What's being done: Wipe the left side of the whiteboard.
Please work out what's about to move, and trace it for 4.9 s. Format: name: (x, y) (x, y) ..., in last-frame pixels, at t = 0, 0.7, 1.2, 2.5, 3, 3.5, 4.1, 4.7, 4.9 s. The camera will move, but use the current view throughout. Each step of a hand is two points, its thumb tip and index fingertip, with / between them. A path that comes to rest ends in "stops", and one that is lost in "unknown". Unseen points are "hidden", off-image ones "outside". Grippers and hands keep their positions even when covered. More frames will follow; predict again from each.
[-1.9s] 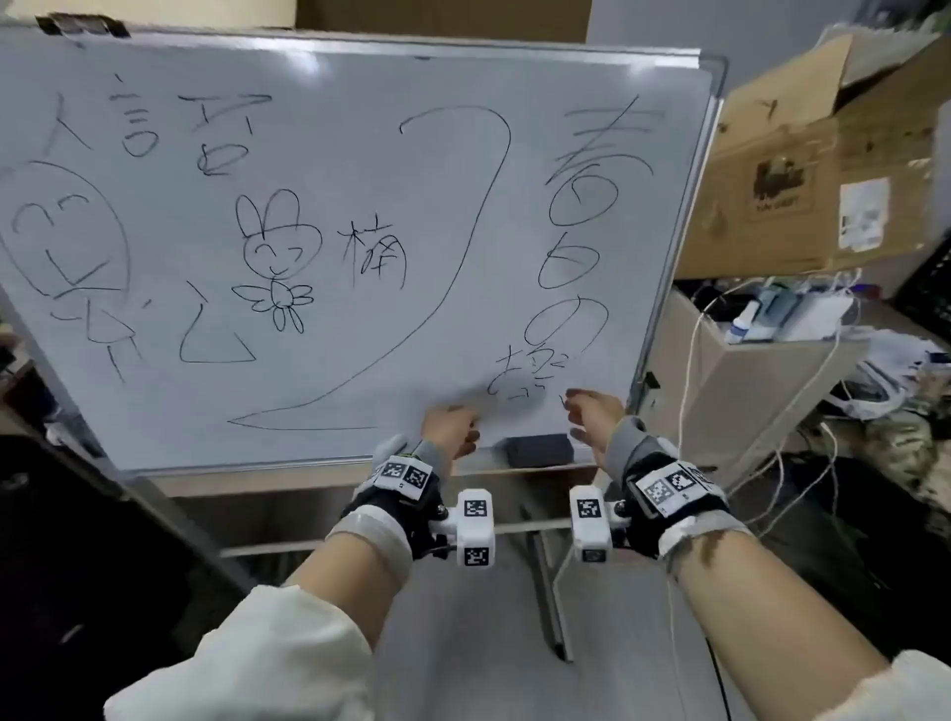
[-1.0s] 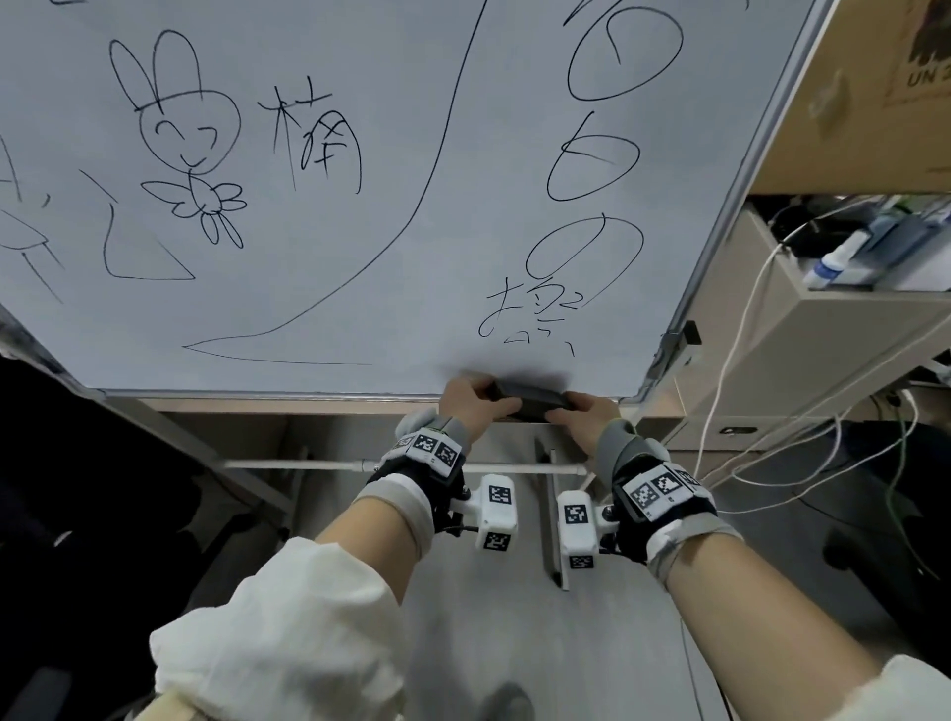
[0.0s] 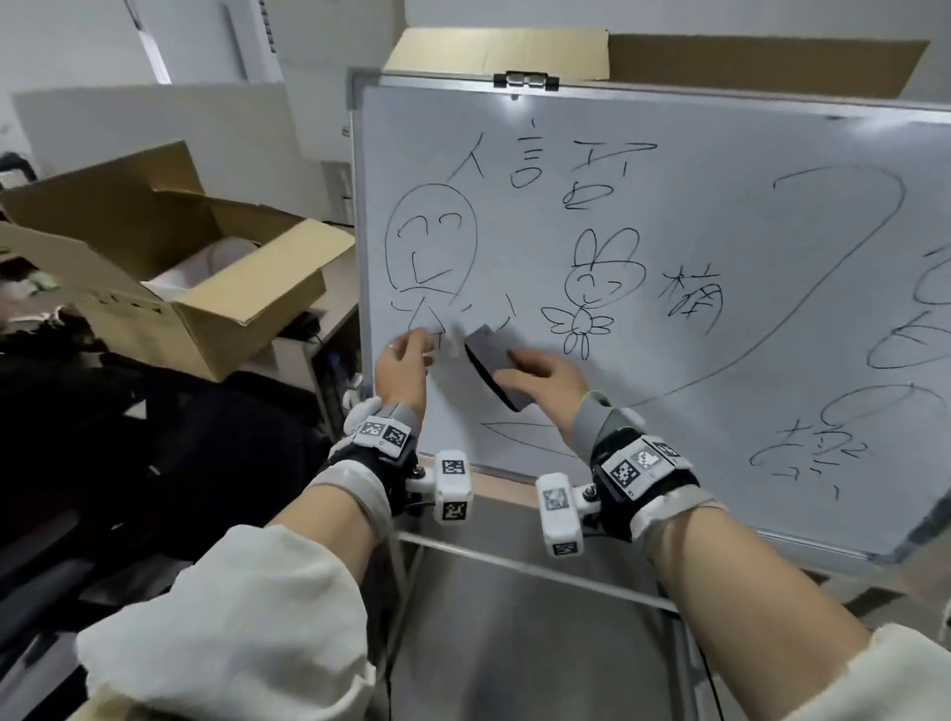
dark gray whiteboard eraser: (499, 367) (488, 127) (439, 136) (381, 194) (382, 239) (386, 281) (393, 352) (410, 364) (415, 362)
left hand: (424, 333)/(430, 337) (348, 212)/(375, 238) (348, 216)/(371, 250) (357, 261)/(384, 277) (342, 284)/(381, 304) (328, 312)/(382, 324) (354, 315)/(388, 329) (358, 319)/(384, 347) (366, 321)/(391, 348)
right hand: (498, 378)/(507, 357) (474, 166)/(510, 131) (440, 172)/(468, 136) (398, 233)/(412, 192) (402, 275)/(411, 238) (397, 314)/(411, 278) (406, 383)/(413, 348) (423, 395)/(431, 361) (426, 394)/(435, 359)

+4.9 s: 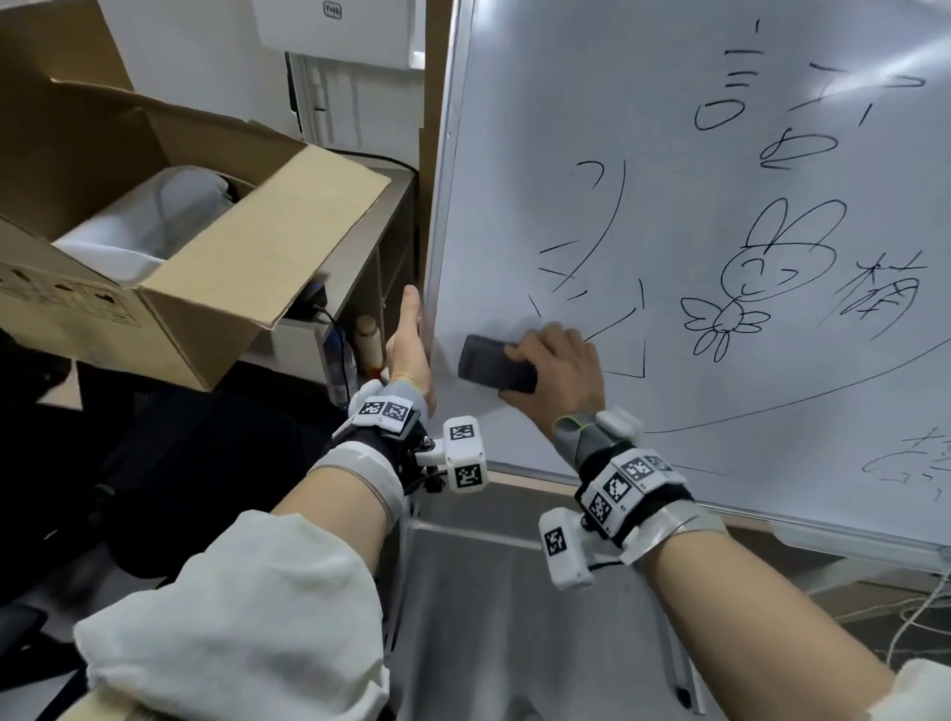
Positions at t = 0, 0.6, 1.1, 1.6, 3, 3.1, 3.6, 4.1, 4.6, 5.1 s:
dark gray whiteboard eraser: (499, 366) (487, 401) (498, 373) (597, 208) (620, 144) (548, 212) (570, 191) (694, 61) (729, 57) (809, 33)
left hand: (412, 301)/(427, 328) (400, 296)/(442, 321) (392, 295)/(439, 329) (428, 188)/(456, 215) (440, 124)/(466, 154) (439, 119)/(463, 158) (436, 128)/(451, 147) (460, 81)/(448, 104) outside outside
right hand: (505, 403)/(519, 359) (498, 434)/(500, 395) (507, 407)/(515, 361) (590, 247)/(622, 198) (608, 190)/(640, 137) (556, 248)/(567, 196) (566, 238)/(602, 192) (656, 104)/(732, 59) (691, 86)/(780, 49) (753, 72)/(834, 56)

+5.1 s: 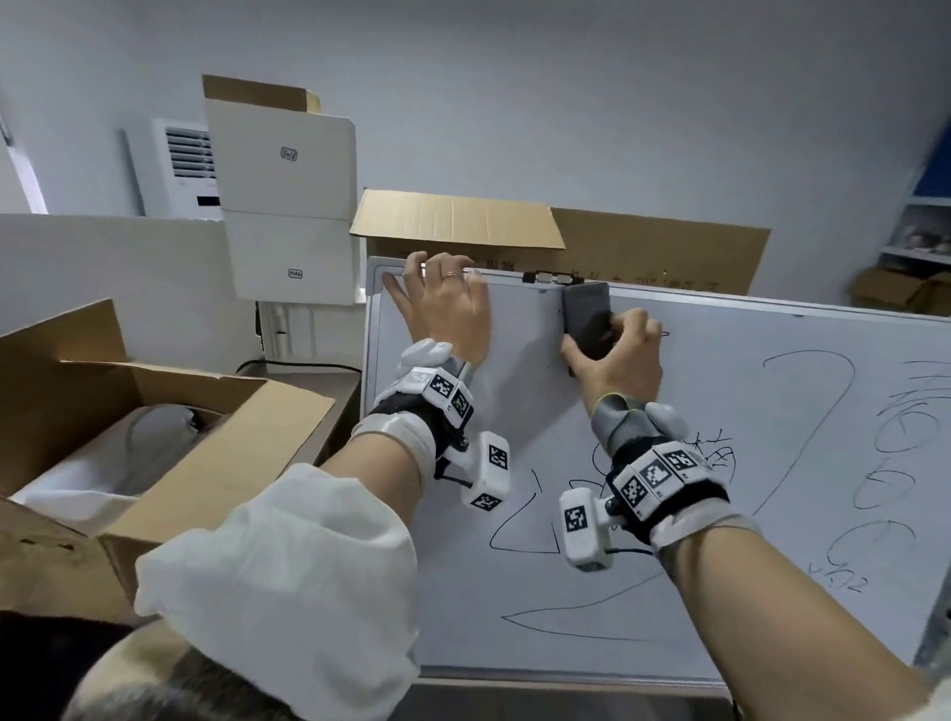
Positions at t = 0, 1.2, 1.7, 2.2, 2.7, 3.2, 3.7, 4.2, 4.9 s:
dark gray whiteboard eraser: (588, 320) (606, 346) (653, 329) (619, 324) (662, 335) (653, 352) (599, 367) (591, 308) (560, 387)
left hand: (469, 272)/(472, 269) (460, 287)/(467, 267) (532, 272)/(537, 269) (524, 279)/(534, 270) (535, 284)/(541, 268) (549, 295)/(537, 270) (549, 304)/(535, 268) (533, 292)/(540, 266) (447, 385)/(398, 361)
right hand: (564, 340)/(607, 329) (578, 361)/(623, 357) (631, 344)/(674, 336) (613, 353)/(636, 316) (648, 360)/(679, 330) (642, 380)/(675, 353) (598, 394)/(621, 362) (593, 336)/(605, 291) (573, 412)/(576, 373)

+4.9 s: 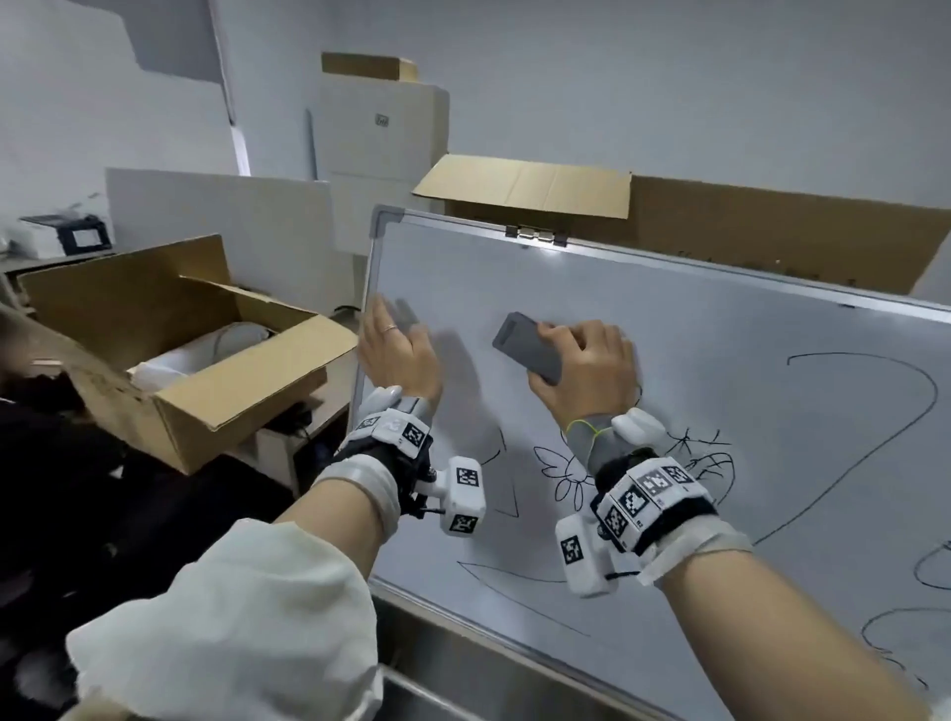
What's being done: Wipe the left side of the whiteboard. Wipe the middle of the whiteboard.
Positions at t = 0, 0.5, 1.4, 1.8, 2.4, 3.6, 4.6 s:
dark gray whiteboard eraser: (529, 346) (492, 414) (463, 514) (512, 469) (505, 504) (431, 577) (553, 543)
left hand: (409, 324)/(380, 297) (374, 415)/(371, 415) (358, 440)/(370, 447) (352, 451)/(362, 455) (343, 528)/(310, 533) (359, 547)/(388, 552) (469, 579)/(488, 592)
right hand: (540, 375)/(548, 334) (492, 440)/(508, 406) (467, 549)/(472, 507) (503, 494)/(530, 466) (499, 533)/(526, 506) (444, 603)/(444, 572) (556, 573)/(572, 540)

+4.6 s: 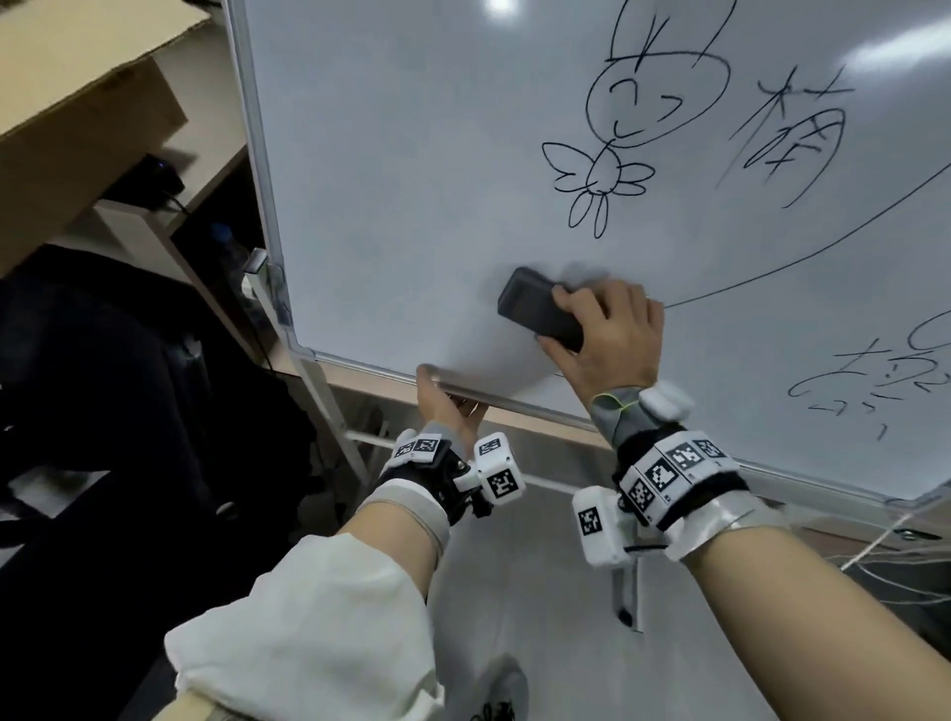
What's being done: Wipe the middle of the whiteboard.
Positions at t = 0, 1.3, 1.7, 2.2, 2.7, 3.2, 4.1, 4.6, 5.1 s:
dark gray whiteboard eraser: (541, 309) (620, 310) (620, 208) (578, 338) (640, 122) (561, 158) (541, 141) outside outside
left hand: (439, 363)/(462, 373) (483, 377)/(497, 387) unknown
right hand: (545, 343)/(566, 303) (624, 350)/(645, 307) (615, 240)/(649, 200) (589, 368)/(598, 327) (638, 175)/(674, 101) (561, 204)/(590, 142) (543, 196)/(571, 127) (628, 24)/outside (678, 47)/outside

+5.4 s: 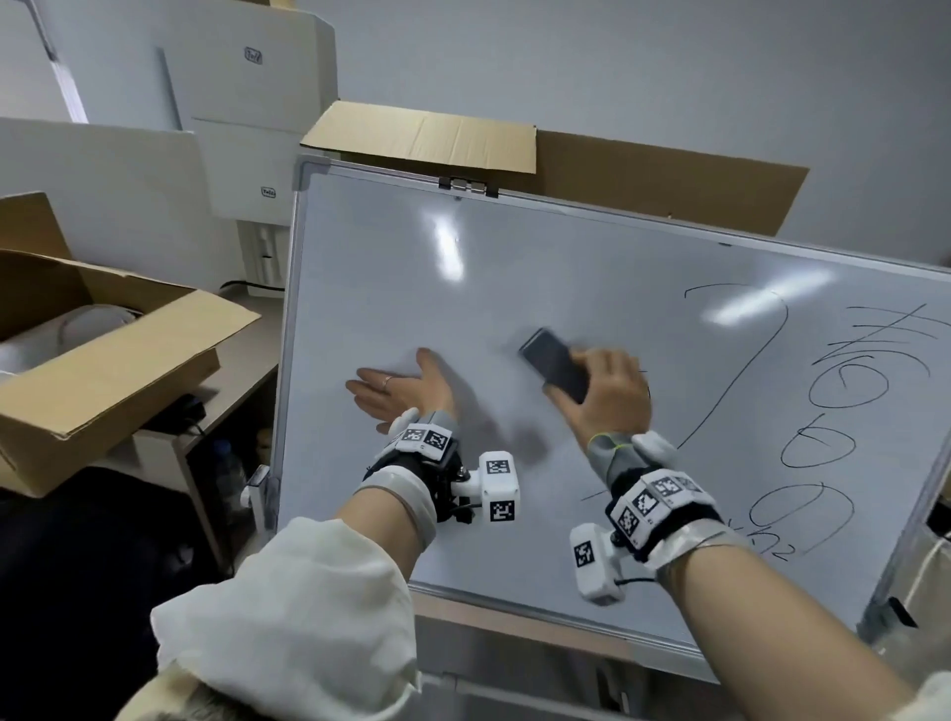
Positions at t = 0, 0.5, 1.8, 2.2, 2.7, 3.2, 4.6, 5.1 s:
dark gray whiteboard eraser: (556, 364) (583, 379) (666, 384) (597, 469) (618, 490) (640, 473) (699, 371) (783, 318)
left hand: (420, 354)/(359, 375) (440, 353)/(371, 379) (516, 382)/(438, 409) (471, 472)/(423, 497) (477, 512)/(450, 539) (513, 467)/(463, 483) (600, 313)/(517, 321) (592, 291)/(518, 292)
right hand: (547, 395)/(576, 367) (572, 408)/(601, 382) (655, 413)/(684, 386) (600, 500)/(613, 465) (619, 517)/(633, 482) (645, 504)/(657, 466) (696, 397)/(730, 367) (756, 339)/(804, 329)

